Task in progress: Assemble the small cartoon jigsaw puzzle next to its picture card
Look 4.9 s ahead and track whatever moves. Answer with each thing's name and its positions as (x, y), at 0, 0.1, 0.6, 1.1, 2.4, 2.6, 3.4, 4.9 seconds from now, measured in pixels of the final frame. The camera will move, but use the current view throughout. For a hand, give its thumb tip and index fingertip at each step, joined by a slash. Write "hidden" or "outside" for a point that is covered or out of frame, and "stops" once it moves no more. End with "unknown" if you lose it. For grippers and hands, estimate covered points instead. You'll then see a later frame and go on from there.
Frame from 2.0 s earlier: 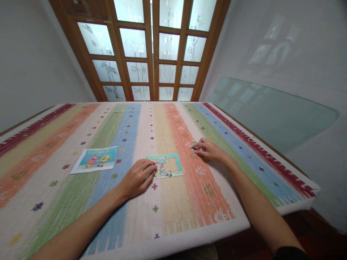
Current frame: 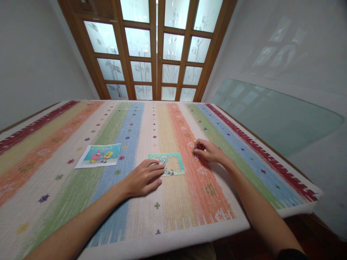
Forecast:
small cartoon jigsaw piece: (194, 154) (187, 155) (167, 170) (167, 169) (170, 169) (170, 169) (170, 169) hidden
pale turquoise jigsaw piece: hidden hidden (206, 147) (206, 147) (206, 147) (206, 147) (207, 148) (169, 163)
right hand: (193, 152)/(194, 152) (189, 153)/(188, 154) (169, 171)/(166, 174) (168, 170)/(166, 171) (181, 158)/(178, 161) (196, 150)/(197, 152) (209, 150)/(207, 150) (171, 164)/(168, 164)

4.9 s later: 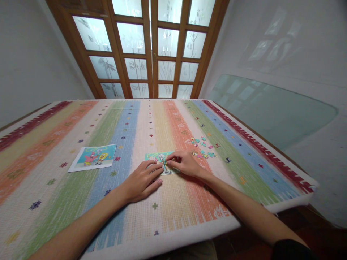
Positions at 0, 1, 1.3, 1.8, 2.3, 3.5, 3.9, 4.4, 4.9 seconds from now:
yellow jigsaw piece: (195, 153) (195, 153) (195, 153) (195, 153) (193, 153) (167, 163) stops
right hand: (168, 163)/(166, 163) (168, 166)/(161, 169) (172, 162)/(165, 164) (202, 142)/(196, 145) (194, 155)/(195, 156) (168, 162)/(166, 161) (167, 165)/(166, 167) (167, 165)/(166, 166) (200, 144)/(197, 146)

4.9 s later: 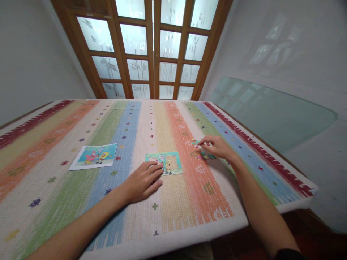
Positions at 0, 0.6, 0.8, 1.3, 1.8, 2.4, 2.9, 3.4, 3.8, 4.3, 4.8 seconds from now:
yellow and turquoise jigsaw piece: (205, 157) (205, 156) (200, 153) (179, 161) (171, 162) stops
multicolored jigsaw piece: (194, 140) (194, 140) (194, 140) (194, 140) (194, 140) (194, 140) (194, 140) (194, 139) (195, 140) (177, 157) (168, 166)
right hand: (201, 146)/(198, 147) (204, 159)/(207, 158) (199, 153)/(201, 155) (180, 161)/(178, 161) (173, 162)/(169, 163) (171, 161)/(168, 163) (171, 160)/(170, 162) (196, 140)/(192, 139) (195, 140)/(196, 141) (176, 159)/(175, 157) (168, 167)/(170, 167)

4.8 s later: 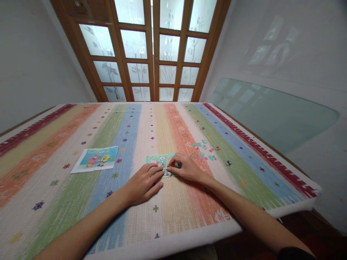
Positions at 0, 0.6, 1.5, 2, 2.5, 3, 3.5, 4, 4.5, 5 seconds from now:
turquoise jigsaw piece: (194, 145) (194, 145) (194, 145) (194, 145) (179, 163) (176, 167) stops
right hand: (169, 169)/(170, 169) (170, 168)/(170, 170) (183, 150)/(182, 152) (194, 146)/(194, 146) (180, 161)/(179, 161) (176, 168)/(176, 169) (177, 167)/(177, 168) (177, 168)/(179, 171) (193, 155)/(193, 157) (212, 160)/(211, 157)

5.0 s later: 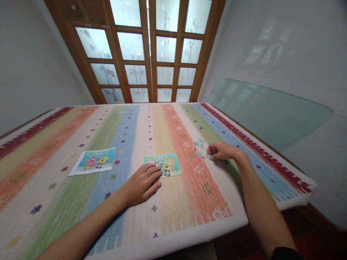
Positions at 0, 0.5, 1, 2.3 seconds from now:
turquoise patterned jigsaw piece: (209, 157) (209, 156) (209, 156) (172, 166)
right hand: (210, 159)/(209, 156) (214, 162)/(215, 158) (216, 160)/(215, 157) (170, 169)/(171, 169)

